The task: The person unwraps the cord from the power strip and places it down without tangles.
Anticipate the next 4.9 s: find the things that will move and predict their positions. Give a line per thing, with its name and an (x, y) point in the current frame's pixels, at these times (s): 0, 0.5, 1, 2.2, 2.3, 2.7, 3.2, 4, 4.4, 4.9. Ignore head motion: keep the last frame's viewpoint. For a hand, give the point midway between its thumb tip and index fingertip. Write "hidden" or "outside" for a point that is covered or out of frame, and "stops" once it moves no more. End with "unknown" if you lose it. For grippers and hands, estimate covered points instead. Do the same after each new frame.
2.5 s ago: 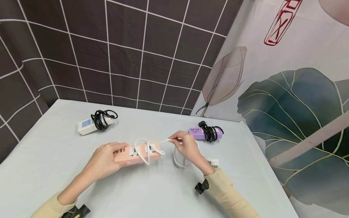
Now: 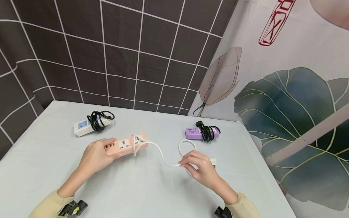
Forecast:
pink power strip with white cord: (126, 146) (126, 143) (126, 142) (138, 155) (138, 156) (137, 157) (136, 157) (129, 152) (127, 148) (126, 142)
left hand: (118, 147) (117, 145) (118, 144) (131, 155) (131, 155) (131, 158) (129, 157) (122, 152) (120, 149) (118, 144)
right hand: (183, 166) (183, 166) (182, 162) (178, 149) (178, 148) (180, 144) (182, 143) (188, 153) (191, 162) (192, 165)

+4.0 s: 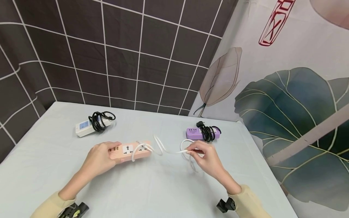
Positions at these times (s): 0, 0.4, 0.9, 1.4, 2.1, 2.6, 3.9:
pink power strip with white cord: (130, 152) (128, 148) (127, 142) (126, 142) (131, 143) (135, 150) (127, 158)
left hand: (123, 152) (121, 149) (118, 144) (119, 144) (124, 145) (129, 151) (121, 158)
right hand: (188, 153) (191, 162) (192, 165) (186, 168) (181, 157) (181, 149) (203, 130)

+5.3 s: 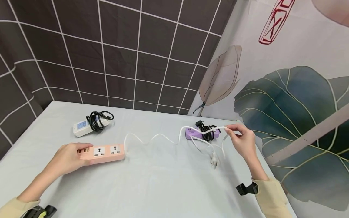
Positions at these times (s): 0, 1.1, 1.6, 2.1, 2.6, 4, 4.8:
pink power strip with white cord: (100, 154) (73, 161) (72, 162) (72, 161) (73, 161) (70, 159) (68, 160)
left hand: (93, 155) (64, 163) (63, 162) (63, 162) (64, 161) (62, 160) (64, 153)
right hand: (229, 129) (252, 166) (255, 168) (230, 157) (209, 157) (191, 166) (184, 181)

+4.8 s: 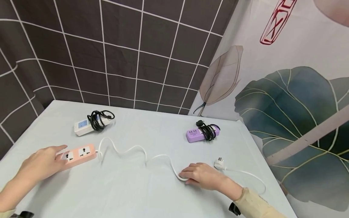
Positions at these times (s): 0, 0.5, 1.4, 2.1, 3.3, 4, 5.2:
left hand: (65, 152) (109, 139) (166, 124) (185, 123) (195, 129) (196, 133) (192, 136)
right hand: (184, 180) (185, 186) (199, 139) (208, 122) (204, 121) (206, 123) (210, 128)

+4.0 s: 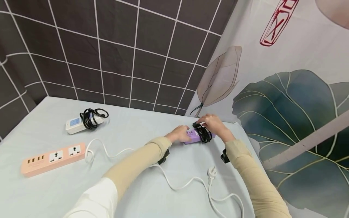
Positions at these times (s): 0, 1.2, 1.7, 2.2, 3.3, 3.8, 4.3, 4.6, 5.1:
purple power strip with black cord: (199, 135) (196, 138) (196, 138) (196, 138) (187, 131) (187, 130) (186, 129) (187, 131) (189, 132)
left hand: (192, 134) (188, 138) (190, 138) (191, 139) (182, 131) stops
right hand: (203, 124) (206, 129) (205, 130) (206, 129) (207, 130) (208, 136) (209, 138) (211, 137) (214, 136)

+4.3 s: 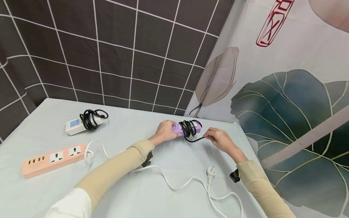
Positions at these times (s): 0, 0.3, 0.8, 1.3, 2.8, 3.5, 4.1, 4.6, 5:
purple power strip with black cord: (185, 128) (186, 130) (187, 131) (187, 134) (188, 137) (185, 136) (183, 133) stops
left hand: (181, 130) (181, 130) (182, 132) (182, 134) (182, 137) (179, 135) (178, 133) stops
right hand: (208, 138) (210, 137) (212, 135) (213, 133) (216, 123) (220, 121) (225, 124) (221, 131) (217, 138)

